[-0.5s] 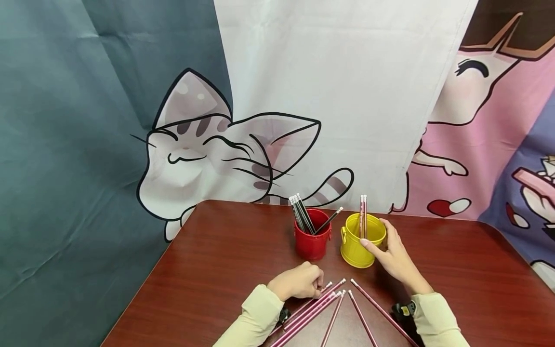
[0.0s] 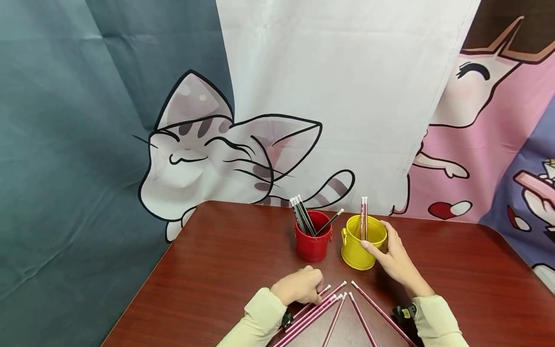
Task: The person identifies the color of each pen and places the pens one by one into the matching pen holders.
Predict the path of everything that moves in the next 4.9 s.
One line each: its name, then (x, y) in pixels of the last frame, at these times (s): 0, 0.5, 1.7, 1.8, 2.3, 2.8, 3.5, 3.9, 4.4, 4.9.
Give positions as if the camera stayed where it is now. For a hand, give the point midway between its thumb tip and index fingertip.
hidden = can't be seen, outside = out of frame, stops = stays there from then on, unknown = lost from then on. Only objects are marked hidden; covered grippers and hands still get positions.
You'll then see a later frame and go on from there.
pink pencil with white eraser: (302, 309) (301, 308) (298, 280) (299, 275) (300, 261) (303, 253) (306, 250) (314, 242) (331, 226) (346, 210)
left hand: (317, 301) (317, 301) (312, 261) (310, 257) (305, 244) (304, 240) (308, 239) (316, 230) (336, 216) (350, 200)

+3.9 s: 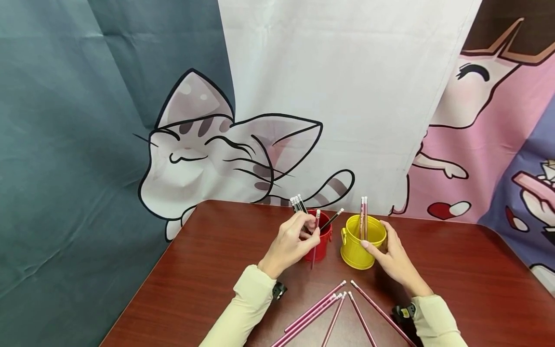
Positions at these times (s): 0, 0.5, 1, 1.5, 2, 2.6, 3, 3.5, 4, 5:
pink pencil with white eraser: (315, 241) (331, 225) (347, 209) (353, 202) (356, 203) (356, 210) (357, 218) (357, 224) stops
left hand: (317, 230) (337, 215) (350, 199) (358, 188) (360, 188) (360, 197) (361, 208) (359, 221) (358, 227) (357, 228)

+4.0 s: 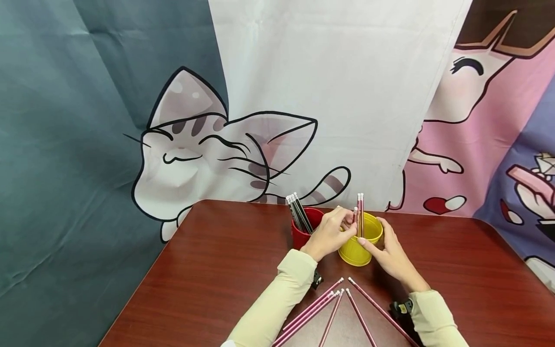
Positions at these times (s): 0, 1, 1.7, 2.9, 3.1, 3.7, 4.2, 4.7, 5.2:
pink pencil with white eraser: (313, 303) (313, 303) (313, 303) (311, 302) (309, 301) (306, 300) (311, 294) (312, 281) (313, 272)
left hand: (354, 224) (353, 225) (349, 237) (320, 293) (318, 294) (317, 294) (322, 287) (321, 270) (323, 260)

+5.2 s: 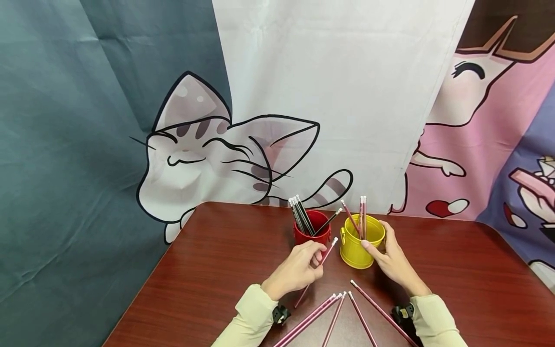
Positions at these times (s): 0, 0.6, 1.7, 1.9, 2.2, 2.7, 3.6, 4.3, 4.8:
pink pencil with white eraser: (316, 274) (319, 264) (322, 251) (324, 250) (329, 241) (339, 223) (359, 202) (357, 208) (355, 219)
left hand: (325, 262) (325, 254) (324, 245) (327, 244) (332, 236) (341, 216) (363, 194) (362, 202) (356, 217)

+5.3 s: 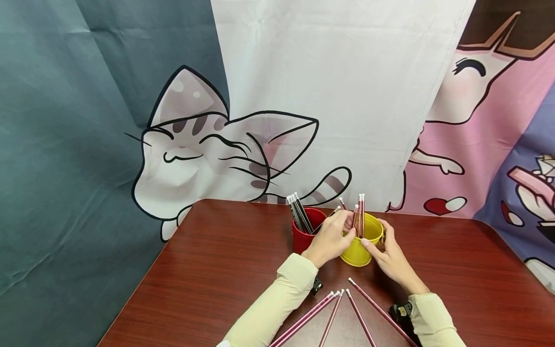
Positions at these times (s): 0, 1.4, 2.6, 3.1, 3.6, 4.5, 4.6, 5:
pink pencil with white eraser: (354, 225) (355, 225) (376, 227) stops
left hand: (356, 225) (354, 231) (331, 274) (322, 295) (318, 299) (318, 302) (319, 301) (321, 293)

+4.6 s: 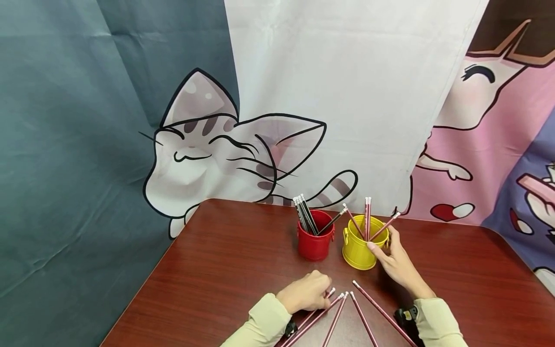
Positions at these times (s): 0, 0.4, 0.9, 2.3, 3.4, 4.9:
pink pencil with white eraser: (307, 316) (311, 312) (314, 300) (342, 231) (357, 202) (356, 225)
left hand: (324, 302) (326, 294) (332, 277) (347, 216) (363, 184) (359, 216)

